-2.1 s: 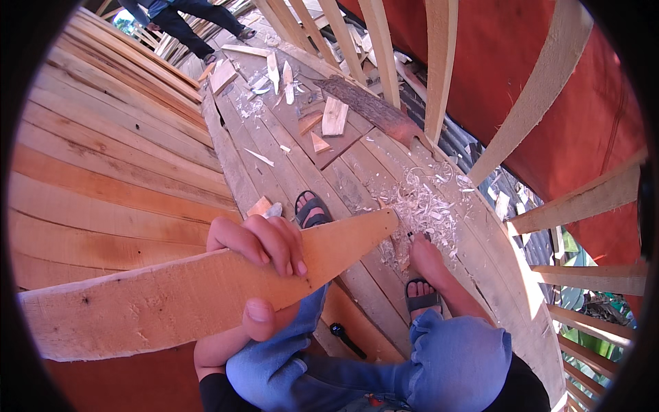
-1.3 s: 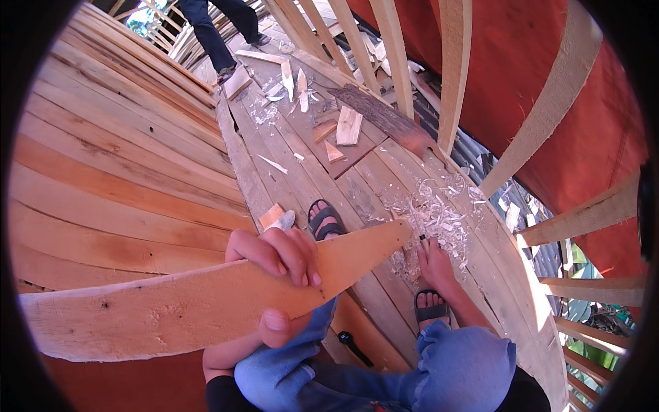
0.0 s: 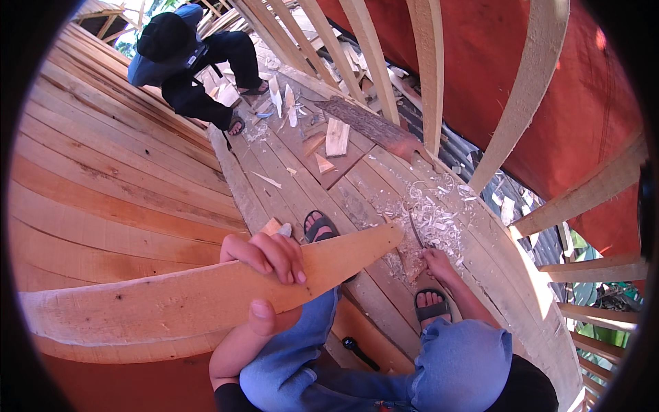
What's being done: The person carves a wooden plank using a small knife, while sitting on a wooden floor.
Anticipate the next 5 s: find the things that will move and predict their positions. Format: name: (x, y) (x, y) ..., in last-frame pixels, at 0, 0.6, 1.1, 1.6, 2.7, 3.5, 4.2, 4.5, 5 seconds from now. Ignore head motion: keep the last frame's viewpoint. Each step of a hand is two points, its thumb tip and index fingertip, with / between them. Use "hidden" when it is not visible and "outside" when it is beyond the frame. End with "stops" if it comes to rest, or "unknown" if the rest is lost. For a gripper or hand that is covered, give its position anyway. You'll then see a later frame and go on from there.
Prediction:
long tapered wooden plank: (221, 297) (255, 289) (266, 291) (270, 291) (304, 275) (318, 281) (324, 282) stops
small carving knife: (420, 241) (417, 242) (416, 251) (416, 249) (405, 243) (406, 245) stops
left hand: (257, 315)/(256, 269) (258, 319)/(254, 265) (259, 317)/(259, 273) (262, 320)/(258, 274) (250, 325)/(246, 278) (273, 338)/(250, 289) (284, 342)/(259, 291) (289, 350)/(261, 298) (292, 351)/(263, 298)
right hand: (422, 250)/(418, 259) (416, 252)/(419, 250) (416, 256)/(419, 256) (414, 254)/(419, 257) (405, 253)/(410, 256) (406, 252)/(410, 256) (409, 252)/(413, 256) stops

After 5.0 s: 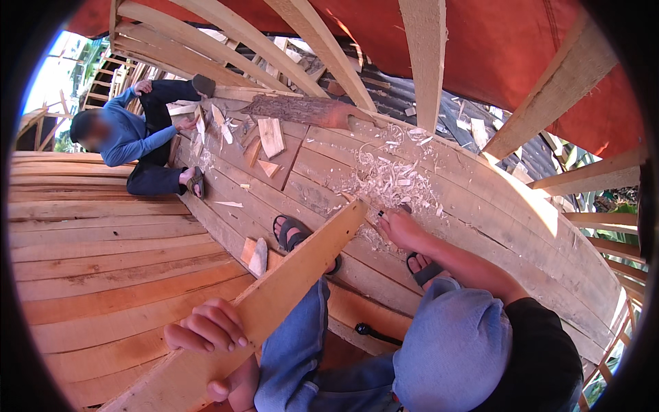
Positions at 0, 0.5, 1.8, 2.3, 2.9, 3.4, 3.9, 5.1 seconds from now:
long tapered wooden plank: (249, 318) (248, 319) (247, 321) (236, 313) (222, 299) (215, 291) (218, 292) (219, 298)
left hand: (229, 391)/(202, 351) (227, 393)/(204, 350) (231, 393)/(206, 350) (200, 371)/(190, 336) (156, 336)/(173, 315) (148, 318)/(167, 307) (152, 320)/(171, 307) (162, 336)/(172, 313)

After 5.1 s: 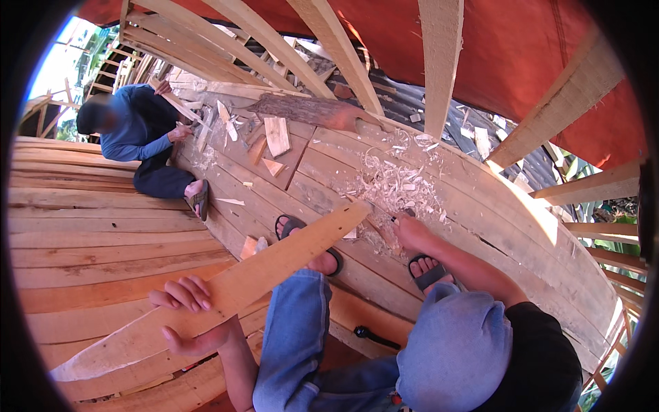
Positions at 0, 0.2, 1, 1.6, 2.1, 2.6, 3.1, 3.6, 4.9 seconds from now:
long tapered wooden plank: (223, 295) (226, 293) (230, 302) (234, 304) (237, 305) (238, 304) (237, 302) (236, 305) (237, 308)
small carving knife: (392, 218) (392, 218) (393, 217) (381, 220) (382, 219) (381, 216) (380, 218) (379, 220) (366, 226)
left hand: (163, 332)/(174, 308) (167, 334)/(177, 309) (182, 348)/(181, 315) (192, 357)/(183, 321) (195, 360)/(185, 323) (199, 366)/(188, 327) (193, 355)/(187, 319) (193, 357)/(185, 322) (196, 361)/(188, 324)
right hand: (390, 223)/(397, 222) (394, 229)/(403, 229) (391, 226)/(398, 223) (386, 231)/(395, 231) (386, 231)/(395, 233) (384, 228)/(391, 227) (382, 228)/(390, 227) (382, 228)/(391, 226) (372, 234)/(382, 236)

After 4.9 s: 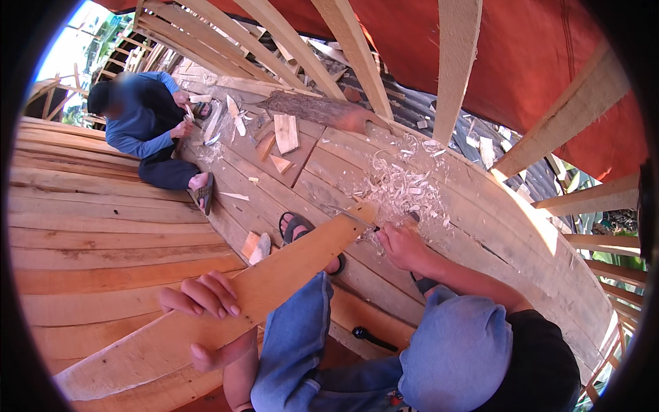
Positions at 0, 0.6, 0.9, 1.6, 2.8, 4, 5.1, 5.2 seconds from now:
long tapered wooden plank: (245, 299) (270, 318) (267, 310) (270, 307) (271, 305) (265, 307) stops
left hand: (200, 352)/(192, 313) (240, 390)/(216, 331) (229, 376)/(212, 326) (230, 377)/(210, 324) (237, 379)/(214, 328) (237, 369)/(216, 326) (220, 365)/(204, 320) (222, 371)/(208, 323)

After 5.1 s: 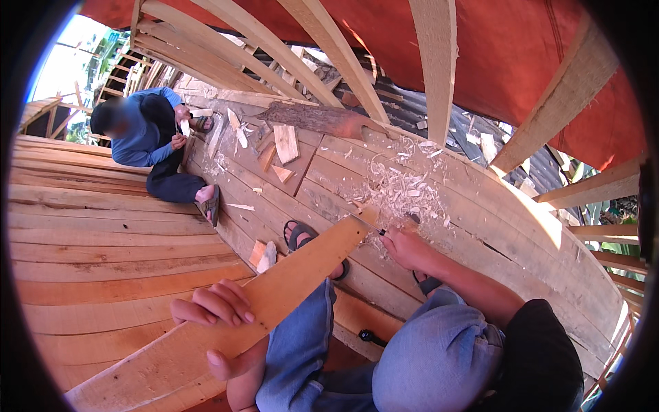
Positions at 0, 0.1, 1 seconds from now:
left hand: (217, 359)/(206, 321) (219, 364)/(209, 323) (206, 348)/(201, 314)

